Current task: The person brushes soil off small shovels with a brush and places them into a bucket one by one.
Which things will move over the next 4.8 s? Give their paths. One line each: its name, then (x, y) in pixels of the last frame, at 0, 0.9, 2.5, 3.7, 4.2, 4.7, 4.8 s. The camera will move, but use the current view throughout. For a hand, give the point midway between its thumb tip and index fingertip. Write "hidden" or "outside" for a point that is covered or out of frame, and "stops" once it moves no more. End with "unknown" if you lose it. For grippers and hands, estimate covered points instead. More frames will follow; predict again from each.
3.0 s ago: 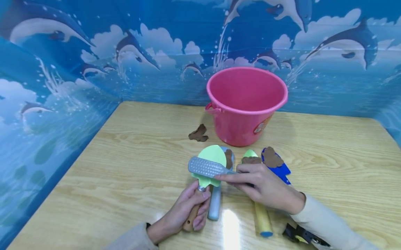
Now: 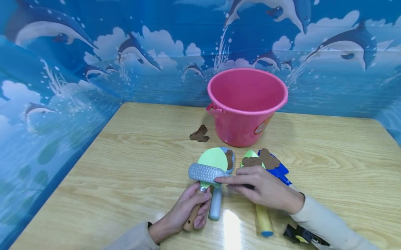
grey-blue scrubbing brush: (221, 178) (225, 171) (228, 165) (227, 167) (235, 153) (229, 162) (227, 167)
right hand: (224, 185) (227, 175) (230, 170) (229, 169) (238, 155) (231, 171) (229, 176)

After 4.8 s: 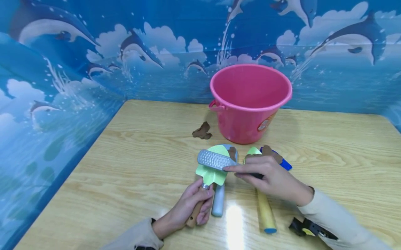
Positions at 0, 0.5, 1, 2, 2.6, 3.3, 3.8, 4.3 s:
grey-blue scrubbing brush: (229, 165) (225, 170) (229, 165) (235, 156) (239, 152) (252, 138) (300, 160) (332, 194)
pale green trowel with brown wooden handle: (207, 182) (208, 182) (208, 182) (207, 182) (207, 182) (207, 180) (206, 111) (239, 85)
left hand: (212, 193) (213, 192) (213, 192) (212, 193) (213, 193) (213, 194) (211, 126) (237, 89)
right hand: (232, 173) (228, 180) (231, 173) (236, 160) (242, 153) (256, 142) (302, 163) (330, 193)

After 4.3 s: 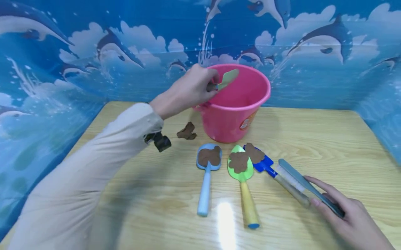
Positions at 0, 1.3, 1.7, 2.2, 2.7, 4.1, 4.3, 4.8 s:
grey-blue scrubbing brush: (308, 187) (310, 188) (307, 188) (296, 189) hidden (241, 177) (234, 181) (234, 178)
light blue plastic shovel: (207, 176) (207, 176) (207, 176) (204, 175) (206, 184) (206, 188) stops
left hand: (218, 89) (223, 87) (203, 125) (203, 182) (213, 192) (212, 210) stops
right hand: (306, 186) (309, 187) (308, 188) (295, 189) unknown

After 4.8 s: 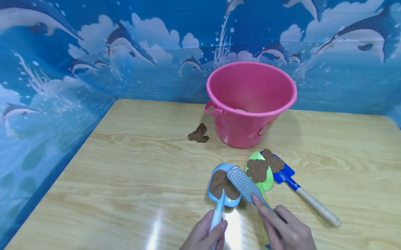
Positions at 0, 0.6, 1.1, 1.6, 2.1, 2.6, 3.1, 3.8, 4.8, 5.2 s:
grey-blue scrubbing brush: (254, 194) (262, 194) (259, 196) (249, 203) (246, 207) (246, 205) (241, 214) (250, 204) (240, 212) (250, 200)
light blue plastic shovel: (221, 203) (221, 208) (225, 213) (229, 217) (221, 210) stops
left hand: (225, 228) (227, 232) (229, 238) (232, 244) (226, 233) (228, 235) (231, 232) (230, 234) (228, 234) (229, 237)
right hand: (258, 205) (261, 209) (260, 213) (250, 215) (247, 219) (247, 217) (244, 220) (253, 212) (245, 222) (250, 218)

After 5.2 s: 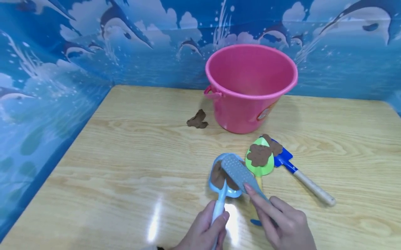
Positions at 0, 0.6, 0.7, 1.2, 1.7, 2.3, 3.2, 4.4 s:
grey-blue scrubbing brush: (248, 184) (251, 184) (245, 191) (253, 190) (247, 191) (251, 188) (241, 199) (240, 207)
right hand: (248, 200) (250, 202) (248, 207) (250, 206) (247, 209) (251, 207) (245, 213) (247, 217)

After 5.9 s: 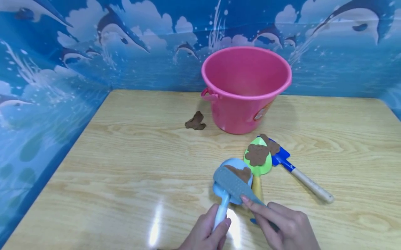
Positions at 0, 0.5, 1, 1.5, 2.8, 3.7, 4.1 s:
grey-blue scrubbing brush: (244, 193) (261, 182) (243, 194) (246, 187) (248, 187) (226, 170) (226, 156)
light blue plastic shovel: (226, 200) (226, 201) (224, 200) (222, 199) (218, 197) (199, 184) (198, 183)
left hand: (229, 225) (230, 226) (228, 224) (227, 221) (223, 216) (207, 194) (207, 192)
right hand: (248, 209) (264, 196) (247, 210) (248, 203) (251, 205) (229, 175) (229, 163)

